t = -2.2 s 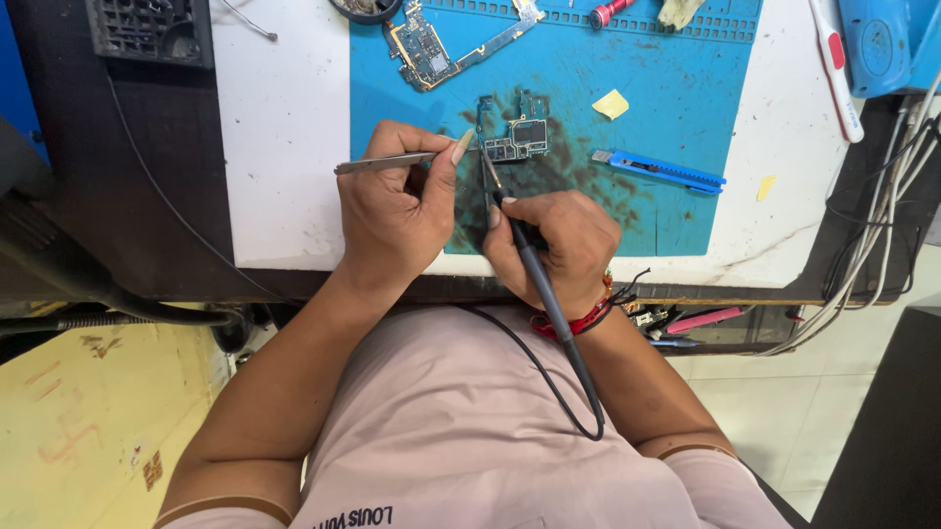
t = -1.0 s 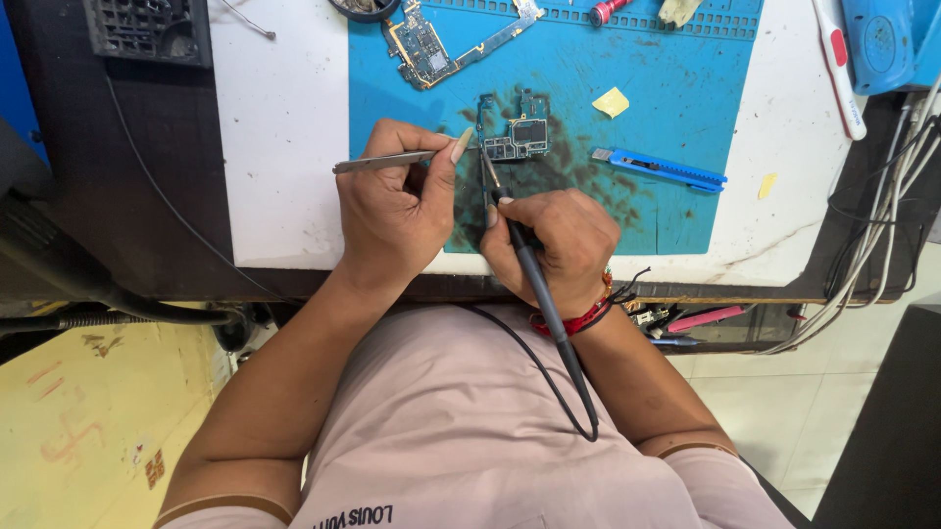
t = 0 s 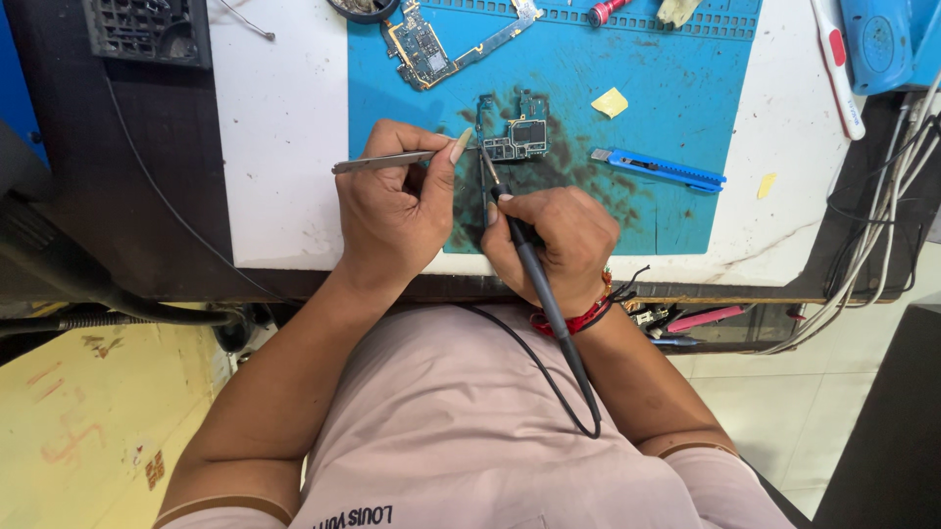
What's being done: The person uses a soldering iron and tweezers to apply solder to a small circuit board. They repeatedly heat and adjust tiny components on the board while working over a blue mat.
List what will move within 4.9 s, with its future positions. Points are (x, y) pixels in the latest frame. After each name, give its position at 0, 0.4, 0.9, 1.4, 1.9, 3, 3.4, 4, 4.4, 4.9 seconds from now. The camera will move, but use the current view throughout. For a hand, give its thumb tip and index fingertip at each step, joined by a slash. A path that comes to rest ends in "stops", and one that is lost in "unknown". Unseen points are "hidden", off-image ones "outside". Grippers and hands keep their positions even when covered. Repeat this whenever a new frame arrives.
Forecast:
black soldering iron: (534, 269) (538, 265) (594, 207) (672, 257) (629, 268) (645, 373) (656, 406) (662, 454) (684, 467) outside
metal tweezers: (398, 159) (398, 159) (383, 153) (416, 183) hidden (300, 232) (293, 251) (245, 280) (263, 281) (157, 326)
left hand: (460, 148)/(446, 157) (451, 145)/(437, 151) (446, 139)/(429, 145) (494, 163)/(475, 170) unknown
right hand: (497, 216)/(510, 213) (495, 210)/(508, 206) (537, 163)/(550, 142) (586, 208)/(597, 198) (540, 205)/(555, 201) (544, 278)/(567, 278) (547, 302)/(571, 302) (543, 330)/(570, 331) (552, 341)/(585, 346) (562, 409)/(604, 416)

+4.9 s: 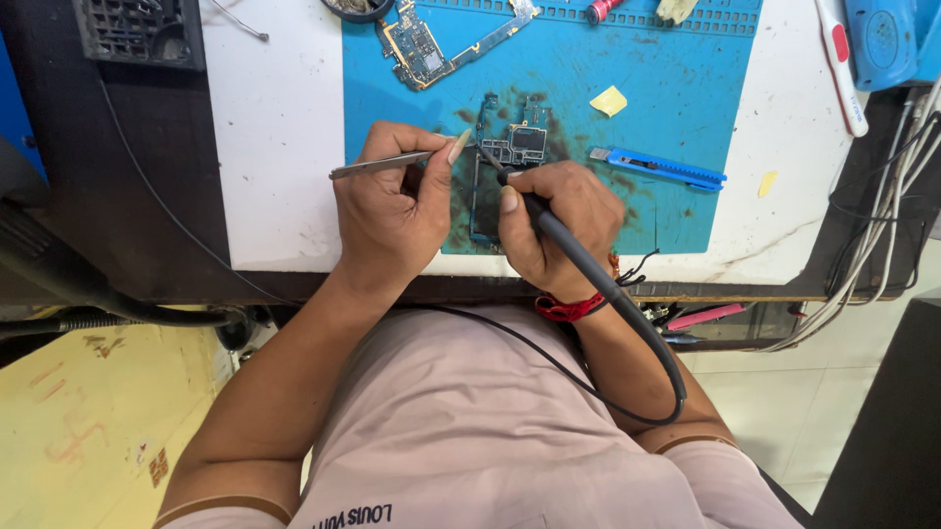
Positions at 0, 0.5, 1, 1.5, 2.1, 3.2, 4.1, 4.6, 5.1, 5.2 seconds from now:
black soldering iron: (559, 234) (558, 232) (561, 223) (560, 221) (561, 230) (558, 209) (558, 212) (567, 230) stops
metal tweezers: (396, 160) (391, 158) (393, 150) (394, 147) (393, 153) (422, 146) (420, 146) (399, 146) stops
left hand: (454, 145)/(439, 151) (453, 140)/(438, 146) (454, 132)/(439, 138) (454, 131)/(442, 134) (451, 136)/(437, 139) (467, 134)/(458, 136) (467, 134)/(455, 137) (456, 135)/(441, 138) stops
right hand: (511, 187)/(521, 185) (508, 185)/(520, 180) (512, 176)/(524, 175) (510, 173)/(523, 171) (512, 180)/(523, 178) (516, 168)/(525, 166) (517, 171)/(526, 169) (521, 179)/(534, 180) (515, 180)/(526, 178) (514, 180)/(524, 177)

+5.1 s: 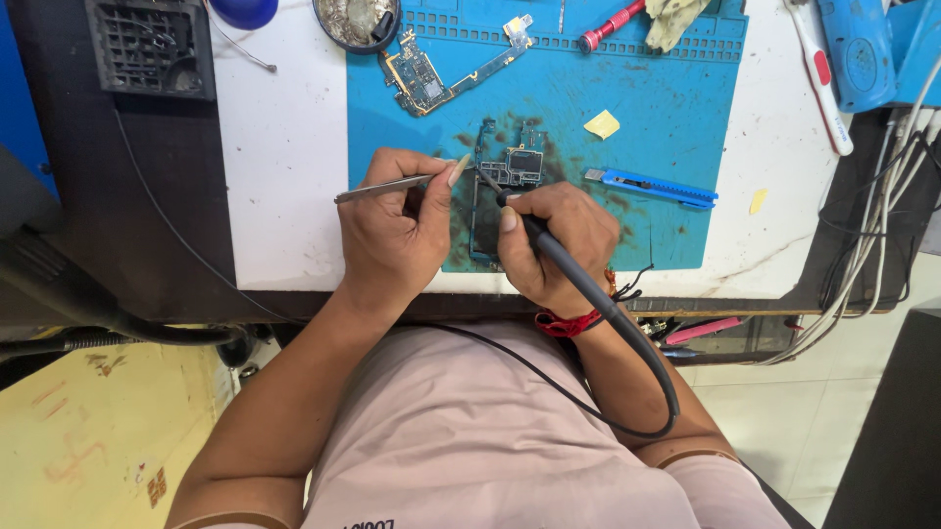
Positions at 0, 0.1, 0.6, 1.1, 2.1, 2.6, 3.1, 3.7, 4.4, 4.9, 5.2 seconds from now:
black soldering iron: (559, 254) (558, 254) (559, 249) (560, 284) (582, 471) (588, 479) (588, 482) (583, 455) (578, 447) stops
metal tweezers: (400, 184) (401, 184) (400, 179) (354, 195) (130, 278) (123, 283) (129, 284) (162, 276) (168, 277) (174, 274) (176, 273)
left hand: (454, 167)/(443, 170) (453, 166)/(439, 169) (451, 166)/(437, 166) (420, 175)/(402, 176) (280, 229)/(243, 238) (283, 234)/(245, 243) (289, 242)/(249, 243) (302, 230)/(266, 232) (309, 235)/(274, 236) (312, 231)/(279, 238) (313, 233)/(286, 234)
right hand: (511, 210)/(521, 208) (509, 210)/(519, 208) (508, 205)/(521, 206) (496, 229)/(509, 230) (445, 334)/(471, 341) (450, 342)/(476, 346) (447, 344)/(481, 347) (448, 330)/(479, 332) (452, 325)/(483, 330) stops

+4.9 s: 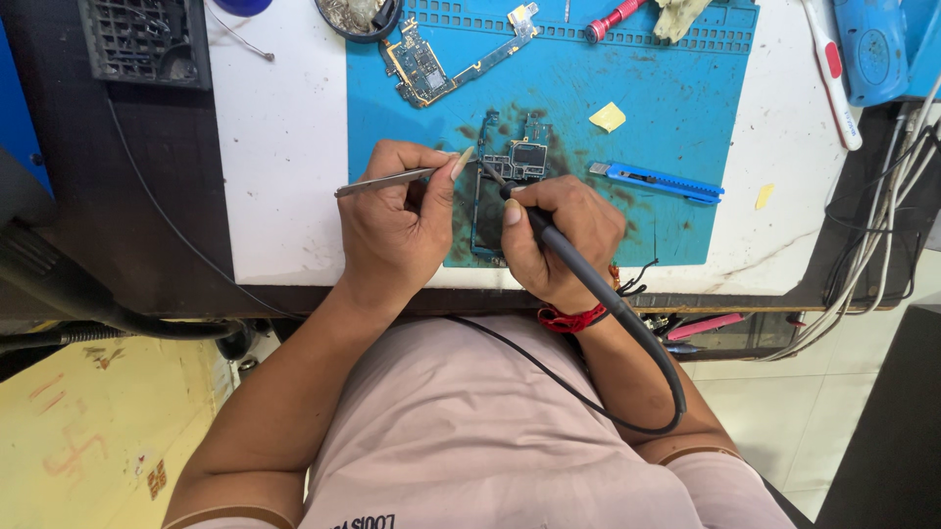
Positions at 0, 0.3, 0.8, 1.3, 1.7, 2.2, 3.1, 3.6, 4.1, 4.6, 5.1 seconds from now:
black soldering iron: (563, 247) (563, 247) (563, 246) (564, 246) (562, 247) (563, 257) (566, 254) (568, 252) (573, 251) (579, 229) (577, 220)
metal tweezers: (401, 178) (401, 178) (402, 177) (402, 177) (401, 178) (395, 185) (403, 183) (400, 184) (400, 186) (403, 164) (413, 159)
left hand: (456, 161)/(443, 164) (456, 163)/(445, 163) (455, 161)/(444, 162) (456, 160)/(442, 163) (454, 163)/(442, 163) (451, 168)/(436, 169) (457, 166)/(443, 169) (455, 168)/(441, 171) (455, 169)/(441, 171) (464, 147)/(449, 144) (469, 138)/(453, 136)

